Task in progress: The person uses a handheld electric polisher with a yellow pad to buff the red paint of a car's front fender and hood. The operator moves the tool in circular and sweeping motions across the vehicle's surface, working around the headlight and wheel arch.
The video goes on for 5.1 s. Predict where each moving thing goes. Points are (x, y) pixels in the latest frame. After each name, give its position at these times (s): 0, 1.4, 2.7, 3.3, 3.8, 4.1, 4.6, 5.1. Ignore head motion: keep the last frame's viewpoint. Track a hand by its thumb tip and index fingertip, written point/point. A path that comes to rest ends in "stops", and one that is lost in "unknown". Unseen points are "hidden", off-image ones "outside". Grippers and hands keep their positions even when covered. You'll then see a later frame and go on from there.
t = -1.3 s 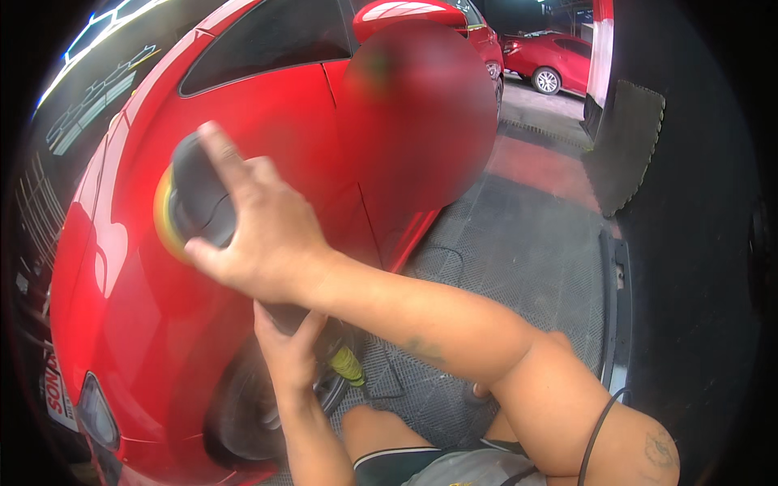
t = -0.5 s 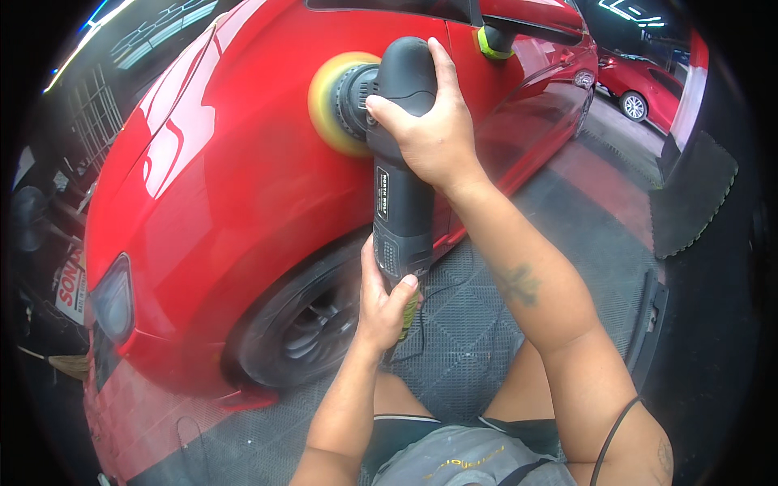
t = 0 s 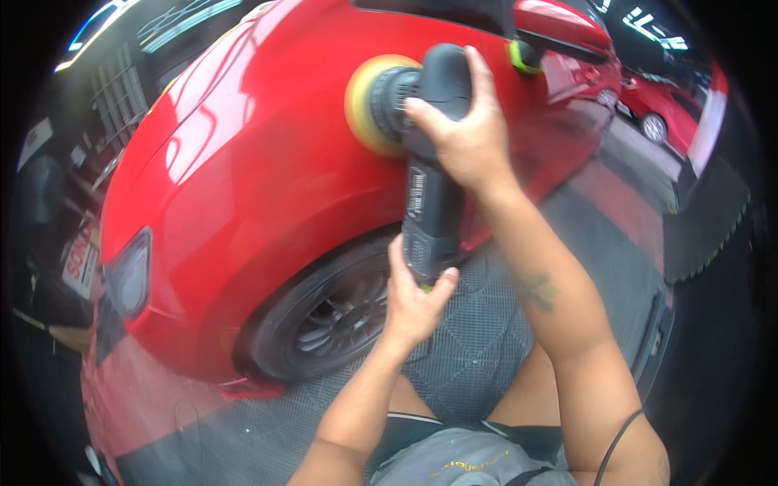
black electric polisher with yellow pad: (428, 158) (231, 183) (419, 195) (428, 213) (406, 238) (448, 222) (447, 228) (465, 232)
left hand: (452, 270)/(412, 233) (370, 327)/(346, 302) (436, 304)/(402, 277) (426, 310)/(395, 282) (411, 326)/(380, 302) (428, 312)/(403, 286) (429, 315)/(406, 292) (448, 320)/(425, 293)
right hand: (413, 107)/(474, 53) (209, 228)/(190, 129) (421, 195)/(481, 132) (436, 217)/(492, 170) (417, 247)/(474, 201) (455, 221)/(505, 188) (453, 231)/(503, 196) (471, 234)/(529, 192)

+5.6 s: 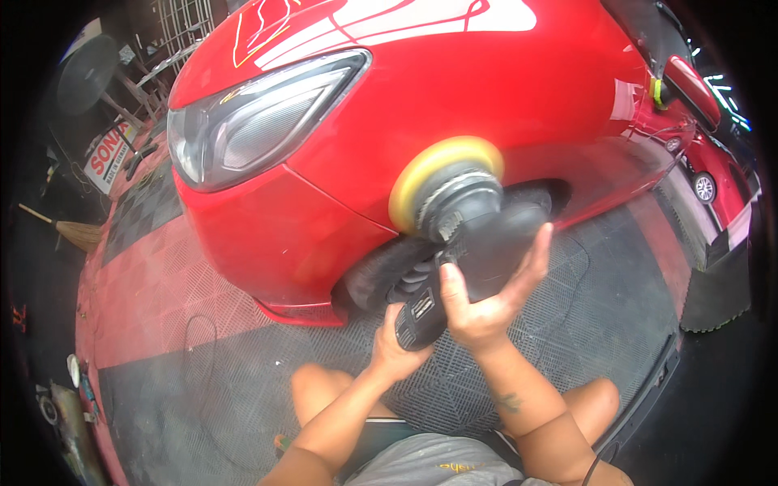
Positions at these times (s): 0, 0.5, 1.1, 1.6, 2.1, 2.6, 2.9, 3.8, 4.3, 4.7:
black electric polisher with yellow pad: (462, 243) (390, 262) (397, 276) (312, 307) (485, 220) (456, 223) (440, 217) (355, 239) (309, 242) (268, 255)
left hand: (430, 338)/(406, 304) (396, 346)/(367, 315) (414, 351)/(386, 326) (377, 353)/(351, 330) (451, 331)/(427, 295) (455, 344)/(420, 309) (448, 344)/(413, 307) (412, 329)/(377, 264) (384, 315)/(355, 256) (348, 313)/(318, 258)
right hand: (439, 274)/(538, 225) (370, 303)/(463, 258) (381, 321)/(457, 268) (302, 343)/(327, 306) (474, 232)/(575, 173) (430, 245)/(535, 149) (409, 259)/(524, 164) (367, 352)/(392, 279) (346, 354)/(367, 267) (323, 361)/(336, 268)

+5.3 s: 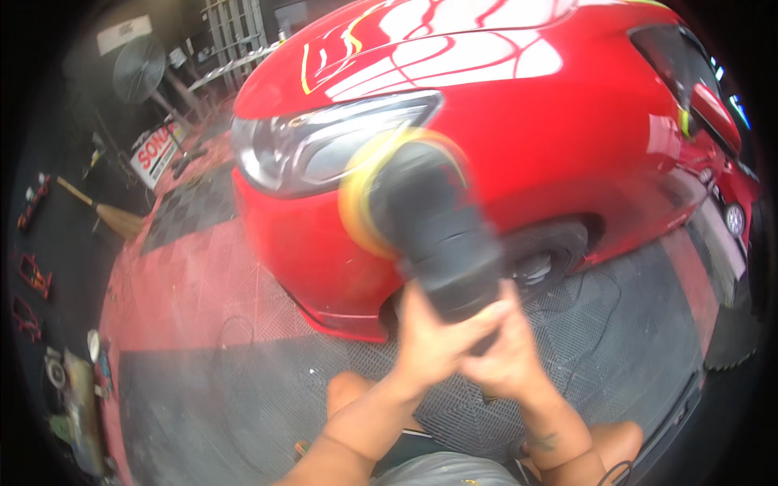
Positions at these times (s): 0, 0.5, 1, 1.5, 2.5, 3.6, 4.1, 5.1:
black electric polisher with yellow pad: (438, 237) (510, 211) (457, 189) (451, 183) (507, 221) (341, 283) (314, 310) (377, 309)
left hand: (498, 308)/(467, 252) (563, 289)/(539, 233) (530, 261)/(510, 197) (522, 259)/(503, 193) (559, 296)/(537, 246) (390, 341)/(391, 290) (354, 352)/(351, 308) (419, 361)/(406, 313)
right hand: (446, 352)/(473, 273) (508, 327)/(533, 258) (497, 293)/(512, 203) (490, 293)/(506, 200) (509, 330)/(530, 272) (394, 373)/(392, 290) (381, 379)/(361, 312) (442, 377)/(445, 333)

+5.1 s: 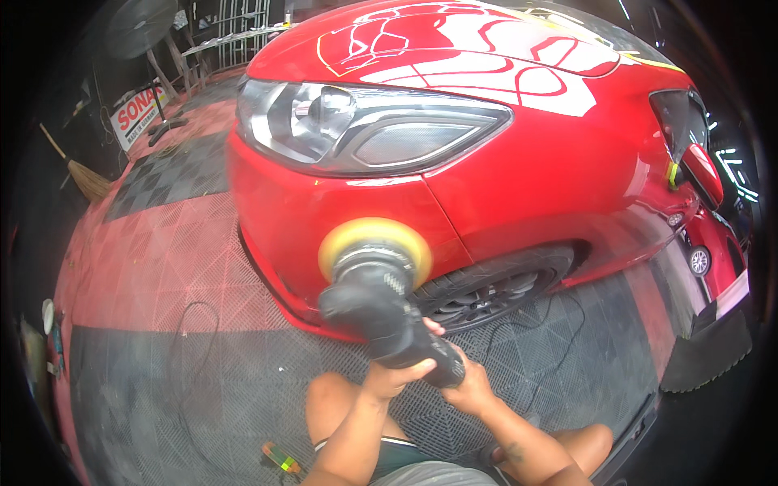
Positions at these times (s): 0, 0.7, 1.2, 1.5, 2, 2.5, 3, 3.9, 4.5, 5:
black electric polisher with yellow pad: (383, 310) (342, 330) (299, 405) (302, 423) (239, 429) (211, 406) (215, 401) (329, 362) (463, 253) (512, 232)
left hand: (434, 365)/(423, 316) (398, 373)/(383, 325) (372, 428)/(320, 378) (363, 448)/(302, 394) (302, 460)/(247, 399) (264, 445)/(222, 381) (270, 440)/(228, 377) (397, 413)/(366, 350) (533, 307)/(509, 259) (568, 285)/(547, 251)
right hand: (438, 382)/(443, 339) (410, 404)/(418, 349) (405, 430)/(379, 379) (447, 299)/(458, 257) (414, 225)/(416, 185) (432, 228)/(437, 195) (420, 232)/(424, 180) (454, 417)/(441, 346) (490, 373)/(508, 303) (520, 370)/(545, 295)

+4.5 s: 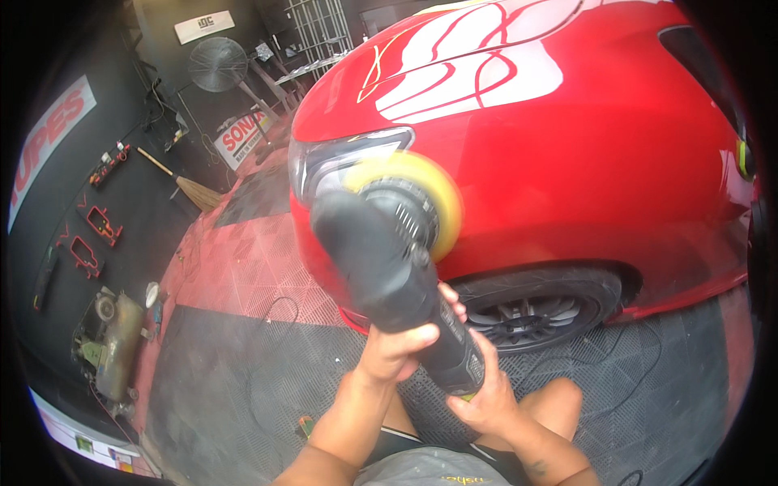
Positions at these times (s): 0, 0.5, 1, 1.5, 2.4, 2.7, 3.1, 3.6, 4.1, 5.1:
black electric polisher with yellow pad: (399, 273) (431, 254) (541, 191) (571, 239) (567, 241) (658, 188) (450, 257) (658, 284) (461, 301) (431, 319)
left hand: (432, 333)/(439, 282) (478, 318)/(486, 275) (576, 251)/(570, 216) (594, 329)/(587, 273) (596, 331)/(593, 278) (685, 256)/(672, 229) (474, 314)/(489, 255) (657, 336)/(651, 284) (514, 362)/(516, 306) (473, 374)/(471, 319)
right hand: (447, 394)/(475, 328) (462, 399)/(510, 325) (503, 362)/(572, 291) (504, 382)/(568, 329) (513, 386)/(568, 331) (593, 338)/(619, 292) (458, 389)/(516, 312) (602, 356)/(604, 332) (470, 372)/(516, 327) (463, 386)/(499, 342)

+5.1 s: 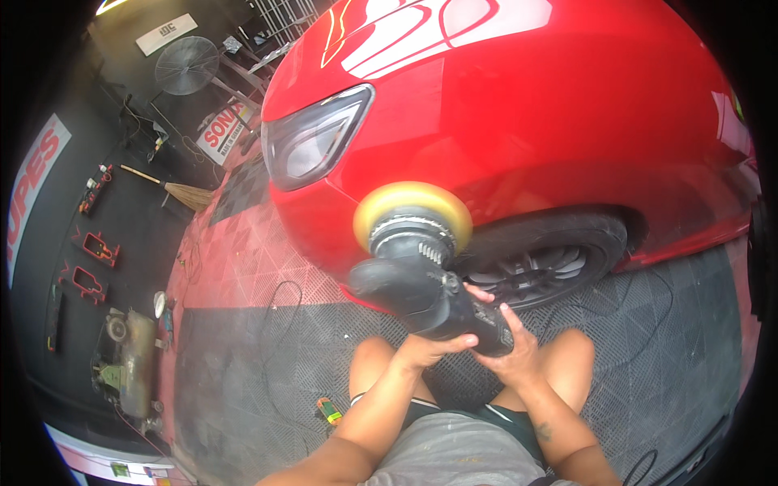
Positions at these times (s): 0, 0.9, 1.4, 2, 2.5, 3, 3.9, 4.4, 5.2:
black electric polisher with yellow pad: (428, 286) (561, 160) (346, 154) (464, 110) (331, 113) (256, 137) (258, 148) (263, 140) (285, 120)
left hand: (477, 342)/(469, 282) (605, 254)/(583, 189) (370, 132)/(411, 139) (542, 80)/(512, 111) (323, 53)/(318, 121) (249, 107)/(263, 145) (247, 120)/(264, 155) (266, 105)/(276, 156) (281, 86)/(283, 131)
right hand: (471, 353)/(502, 303) (513, 360)/(579, 273) (441, 353)/(498, 199) (613, 287)/(604, 150) (464, 210)/(475, 113) (259, 187)/(334, 114) (312, 215)/(335, 111) (266, 192)/(325, 96) (258, 184)/(378, 108)

